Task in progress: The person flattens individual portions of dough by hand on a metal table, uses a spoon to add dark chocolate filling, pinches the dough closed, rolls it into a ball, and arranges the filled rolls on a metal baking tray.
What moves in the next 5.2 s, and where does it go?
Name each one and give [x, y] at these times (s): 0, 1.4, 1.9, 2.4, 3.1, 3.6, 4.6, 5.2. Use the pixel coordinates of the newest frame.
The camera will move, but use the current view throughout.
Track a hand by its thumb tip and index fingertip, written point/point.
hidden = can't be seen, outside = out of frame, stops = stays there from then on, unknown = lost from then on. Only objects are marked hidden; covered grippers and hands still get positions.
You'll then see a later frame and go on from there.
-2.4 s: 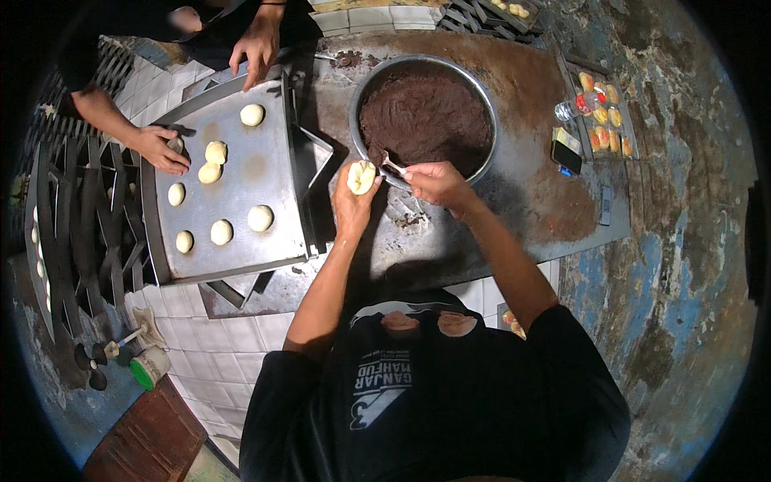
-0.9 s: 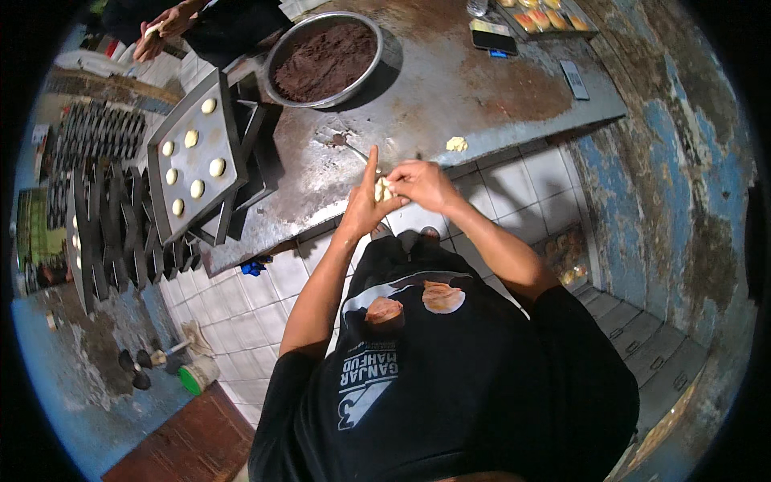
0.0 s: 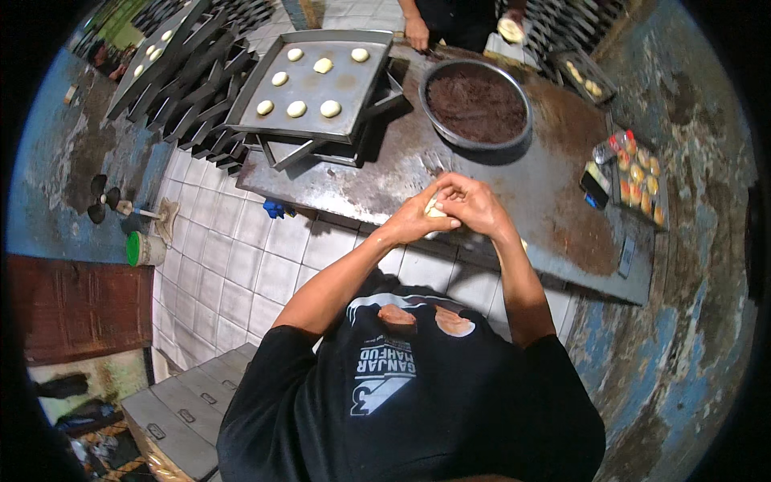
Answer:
metal spoon: [431, 169] [431, 169] [431, 169] [431, 169] [444, 172] [444, 125] [437, 172] [437, 172]
dough portion: [435, 208] [367, 89] [345, 79] stops
dough portion: [323, 65] [323, 65] [317, 120] [418, 212] [406, 145] [409, 102] [417, 170] [457, 214]
left hand: [452, 214]/[447, 181] [273, 107]/[274, 98] [303, 112]/[315, 109] [408, 186]/[418, 189] [419, 167]/[413, 141] [419, 120]/[412, 108] [441, 185]/[429, 167] [459, 217]/[463, 194]
right hand: [443, 203]/[439, 189] [341, 64]/[354, 67] [307, 120]/[315, 110] [430, 207]/[434, 198] [441, 182]/[442, 183] [448, 121]/[445, 127] [435, 179]/[441, 155] [465, 214]/[480, 199]

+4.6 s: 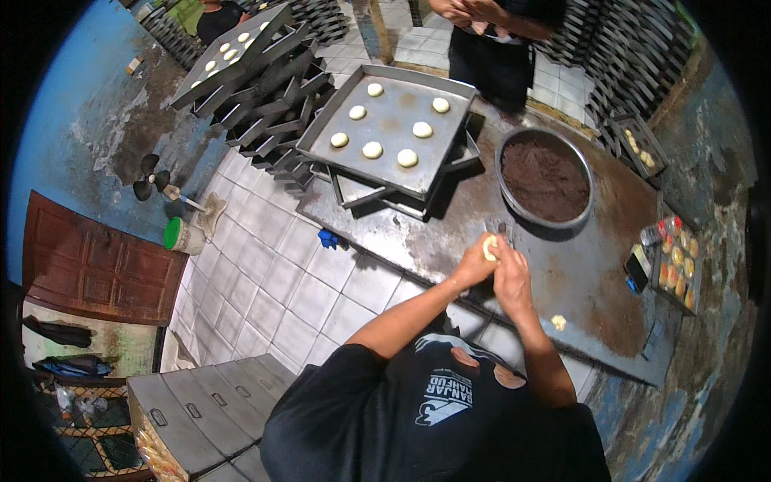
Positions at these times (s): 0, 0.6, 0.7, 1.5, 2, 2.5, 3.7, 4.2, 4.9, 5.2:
metal baking tray: [388, 127] [388, 127] [388, 127] [388, 127] [388, 127] [388, 127] [397, 130] [341, 95] [222, 51] [229, 47]
dough portion: [490, 247] [515, 296] [521, 301] [510, 319] [482, 278] [357, 150] [326, 85] stops
left hand: [504, 259]/[496, 239] [518, 297]/[524, 275] [519, 310]/[527, 269] [506, 304]/[506, 301] [485, 247]/[496, 252] [392, 155]/[391, 151] [315, 159]/[319, 145] [252, 158]/[252, 138] [185, 89]/[184, 87] [191, 83]/[191, 84]
right hand: [502, 255]/[511, 233] [522, 293]/[537, 280] [519, 301]/[526, 285] [559, 311]/[567, 305] [502, 259]/[515, 241] [397, 152]/[391, 158] [454, 192]/[452, 195] [469, 162]/[460, 157] [301, 3]/[307, 10] [297, 7]/[302, 12]

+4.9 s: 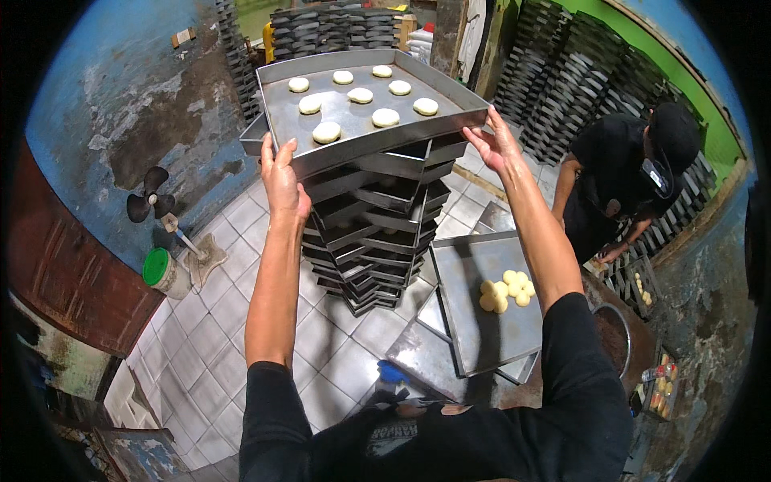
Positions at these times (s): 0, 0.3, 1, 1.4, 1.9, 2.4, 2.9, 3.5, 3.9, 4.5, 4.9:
metal spoon: [567, 403] [567, 403] [567, 403] [567, 403] [567, 403] [567, 403] [567, 403] [568, 391] [583, 361] [573, 378] [575, 389]
metal baking tray: [360, 106] [377, 102] stops
dough portion: [500, 305] [500, 305] [499, 311] [501, 397] [561, 474] [571, 447] [549, 417] [566, 378] [566, 366] [573, 367] [566, 389]
left hand: [292, 142]/[278, 130] [299, 133]/[285, 129] [449, 319]/[453, 312] [504, 384]/[507, 384] [554, 452]/[549, 443] [586, 434]/[575, 444] [553, 423]/[554, 416] [572, 393]/[574, 368] [572, 378]/[573, 363] [572, 366]/[575, 354] [568, 402]/[574, 382]
right hand: [491, 106]/[480, 113] [479, 107]/[468, 109] [502, 313]/[505, 313] [505, 397]/[504, 397] [562, 477]/[569, 473] [571, 448]/[574, 443] [559, 419]/[563, 414] [569, 403]/[568, 398] [585, 367]/[585, 368] [575, 395]/[578, 386] [574, 398]/[579, 389]

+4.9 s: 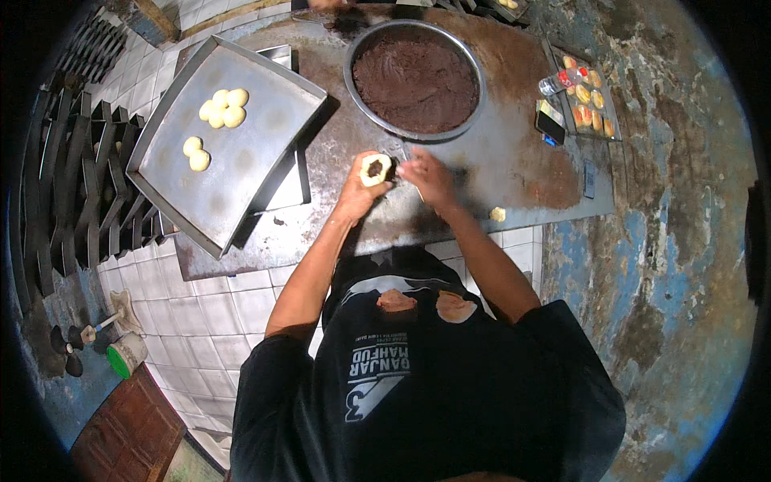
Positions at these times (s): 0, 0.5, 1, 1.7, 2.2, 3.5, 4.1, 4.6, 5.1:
metal spoon: [405, 154] [412, 174] [418, 193] stops
dough portion: [375, 170] [454, 199] [487, 251] [490, 247] [500, 231] [539, 228] [493, 210] [488, 207] [383, 235]
left hand: [390, 187]/[380, 155] [478, 204]/[471, 193] [496, 255]/[495, 229] [505, 235]/[501, 239] [515, 227]/[509, 234] [547, 213]/[537, 209] [512, 198]/[507, 198] [470, 204]/[486, 183] [353, 238]/[374, 211]
right hand: [403, 173]/[405, 156] [473, 205]/[480, 181] [503, 257]/[499, 252] [491, 227]/[487, 227] [577, 198]/[584, 199] [562, 188]/[560, 183] [526, 199]/[526, 180] [475, 212]/[485, 207] [370, 248]/[370, 241]

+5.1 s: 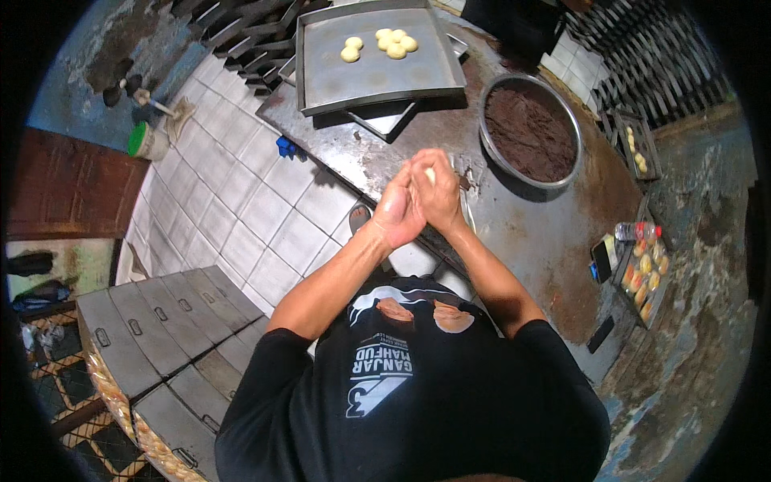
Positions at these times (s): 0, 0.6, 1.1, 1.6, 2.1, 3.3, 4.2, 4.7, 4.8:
metal spoon: [467, 207] hidden hidden hidden hidden hidden [489, 176] hidden hidden
dough portion: [428, 176] [336, 80] stops
dough portion: [349, 54] [349, 54] [349, 54] [352, 115] [446, 230] [456, 113] [466, 172] [496, 223] [492, 229]
left hand: [407, 155]/[437, 155] [281, 107]/[299, 110] [282, 104]/[295, 105] [334, 106]/[342, 104] [459, 205]/[458, 218] [468, 121]/[467, 104] [467, 194]/[475, 167] [516, 230]/[516, 228] [518, 229]/[520, 225]
right hand: [413, 168]/[417, 167] [325, 82]/[332, 75] [338, 69]/[344, 63] [348, 108]/[355, 101] [452, 234]/[453, 226] [494, 138]/[492, 143] [483, 190]/[497, 183] [505, 242]/[520, 228] [509, 246]/[527, 236]

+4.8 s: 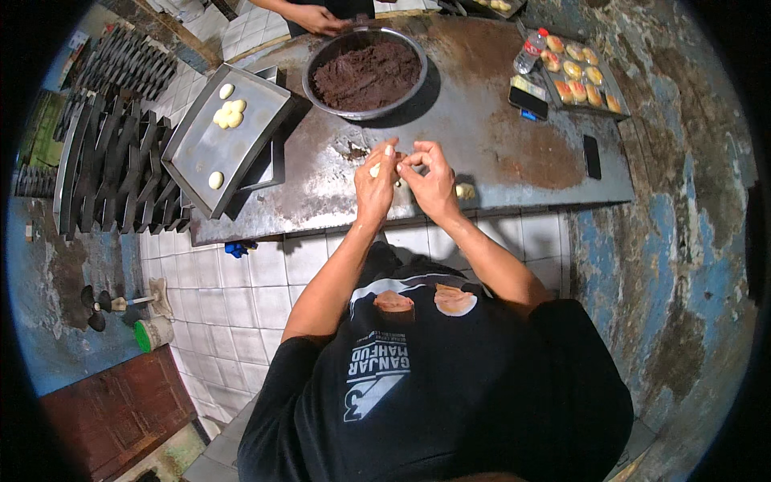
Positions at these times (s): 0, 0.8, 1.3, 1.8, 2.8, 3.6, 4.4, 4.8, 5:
metal spoon: hidden hidden [233, 167] [233, 167] [233, 167] [363, 174] [333, 127] [318, 103] [332, 139]
dough portion: [378, 170] [317, 211] [231, 199] [206, 165] [199, 166] stops
dough portion: [234, 119] [234, 119] [234, 119] [234, 119] [268, 173] [333, 216] [292, 115] [316, 102] [309, 130]
left hand: [391, 150]/[398, 145] [340, 209]/[335, 191] [214, 187]/[232, 175] [187, 228]/[187, 223] [251, 164]/[265, 162] [342, 220]/[344, 201] [302, 114]/[296, 105] [319, 103]/[306, 90] [310, 134]/[306, 123]
right hand: [404, 168]/[411, 147] [320, 199]/[310, 185] [225, 185]/[224, 195] [202, 175]/[199, 162] [256, 173]/[256, 161] [364, 184]/[362, 179] [333, 103]/[337, 107] [324, 121]/[324, 115] [349, 155]/[349, 148]

